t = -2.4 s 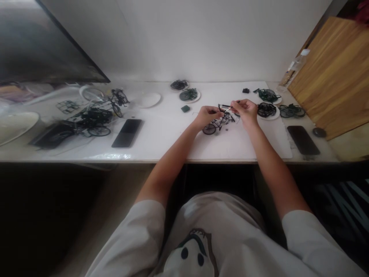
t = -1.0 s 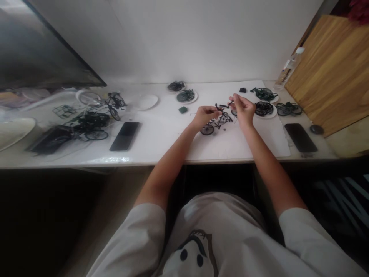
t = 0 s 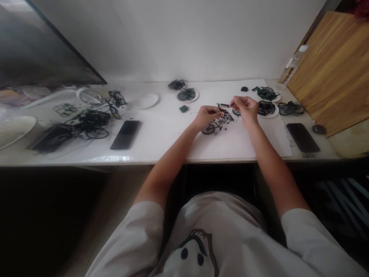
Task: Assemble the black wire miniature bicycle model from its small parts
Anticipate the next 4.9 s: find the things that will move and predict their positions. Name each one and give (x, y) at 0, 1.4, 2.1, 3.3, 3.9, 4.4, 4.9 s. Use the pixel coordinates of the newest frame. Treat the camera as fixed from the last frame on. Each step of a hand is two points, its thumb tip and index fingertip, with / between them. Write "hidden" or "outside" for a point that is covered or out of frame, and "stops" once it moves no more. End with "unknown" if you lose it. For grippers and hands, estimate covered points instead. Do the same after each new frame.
left hand: (225, 114)/(221, 117) (223, 112)/(220, 113) (223, 113)/(220, 114) (224, 111)/(220, 112) (221, 111)/(222, 107) (219, 112)/(221, 106) (222, 108)/(208, 89)
right hand: (234, 96)/(236, 100) (232, 96)/(234, 96) (232, 98)/(235, 100) (235, 94)/(237, 98) (228, 100)/(229, 105) (220, 110)/(224, 110) (223, 105)/(225, 106)

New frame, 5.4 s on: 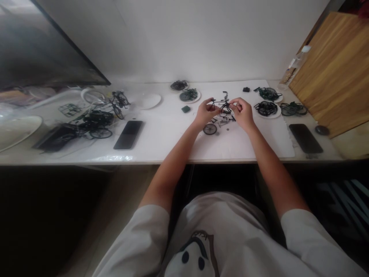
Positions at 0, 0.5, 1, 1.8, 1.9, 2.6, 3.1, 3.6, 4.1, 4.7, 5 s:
black miniature bicycle frame: (221, 105) (222, 105) (219, 105) (208, 99) (208, 99) (211, 101) (211, 100) (211, 101) (209, 97) (210, 98) (213, 100)
black spoked miniature wheel: (210, 129) (210, 129) (210, 129) (210, 128) (210, 128) (210, 126) (211, 125) (210, 125) (214, 122) (227, 107) (227, 106)
left hand: (223, 110)/(216, 98) (223, 106)/(221, 109) (223, 110)/(222, 110) (214, 103)/(214, 105) (215, 103)/(214, 105) (216, 104)/(215, 106) (217, 105)/(216, 106) (217, 105)/(215, 106) (215, 102)/(214, 103) (215, 101)/(215, 104) (219, 104)/(217, 105)
right hand: (228, 104)/(230, 106) (231, 105)/(230, 105) (231, 105)/(228, 102) (210, 135)/(209, 123) (210, 134)/(209, 123) (208, 133)/(209, 122) (209, 130)/(210, 118) (210, 130)/(212, 120) (210, 122)/(218, 123) (229, 99)/(231, 109) (231, 98)/(231, 108)

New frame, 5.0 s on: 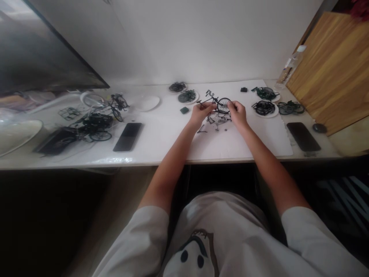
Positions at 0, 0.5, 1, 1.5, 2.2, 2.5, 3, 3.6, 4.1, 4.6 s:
black miniature bicycle frame: (210, 101) (212, 103) (212, 102) (212, 102) (203, 98) stops
black spoked miniature wheel: (224, 106) (224, 107) (223, 106) (223, 106) (214, 100) stops
right hand: (227, 98)/(229, 108) (226, 99)/(228, 108) (227, 99)/(228, 108) (225, 99)/(227, 109) (217, 122)/(216, 121) (221, 121)/(217, 120) (219, 123)/(216, 118) (219, 122)/(217, 120) (220, 122)/(219, 122) (219, 114)/(220, 116)

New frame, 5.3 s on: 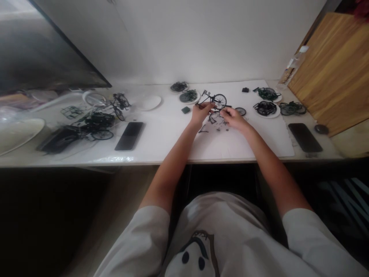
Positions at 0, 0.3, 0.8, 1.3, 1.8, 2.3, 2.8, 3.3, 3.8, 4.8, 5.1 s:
left hand: (214, 103)/(214, 106) (215, 102)/(214, 106) (215, 103)/(214, 106) (216, 103)/(215, 107) (219, 105)/(216, 107) (220, 106)/(218, 107) (220, 105)/(217, 107) (222, 109)/(220, 109) (221, 110)/(219, 108) (217, 107)/(214, 106) (218, 108)/(215, 106)
right hand: (219, 111)/(221, 115) (218, 111)/(221, 115) (217, 110)/(222, 116) (219, 110)/(223, 115) (224, 107)/(225, 110) (223, 107)/(229, 107) (224, 106)/(229, 107) (225, 105)/(230, 106) (225, 103)/(230, 106) (221, 124)/(225, 122) (222, 123)/(224, 121)

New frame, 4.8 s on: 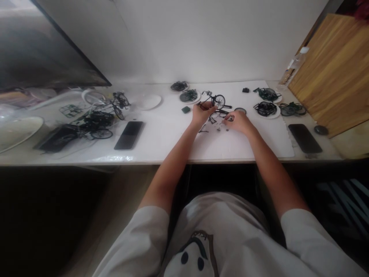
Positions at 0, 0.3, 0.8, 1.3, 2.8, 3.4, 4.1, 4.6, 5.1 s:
black miniature bicycle frame: (209, 99) (210, 100) (211, 100) (211, 100) (215, 103) stops
black spoked miniature wheel: (219, 102) (220, 102) (221, 103) (221, 103) (225, 105) stops
left hand: (218, 107)/(214, 106) (218, 108)/(215, 107) (219, 109)/(216, 107) (219, 109)/(216, 108) (223, 113)/(219, 111) stops
right hand: (221, 124)/(226, 122) (222, 123)/(224, 121) (220, 124)/(224, 121) (220, 115)/(226, 115) (223, 109)/(230, 110) (223, 109)/(230, 110) (224, 109)/(228, 110) (224, 107)/(233, 114) (225, 108)/(230, 113)

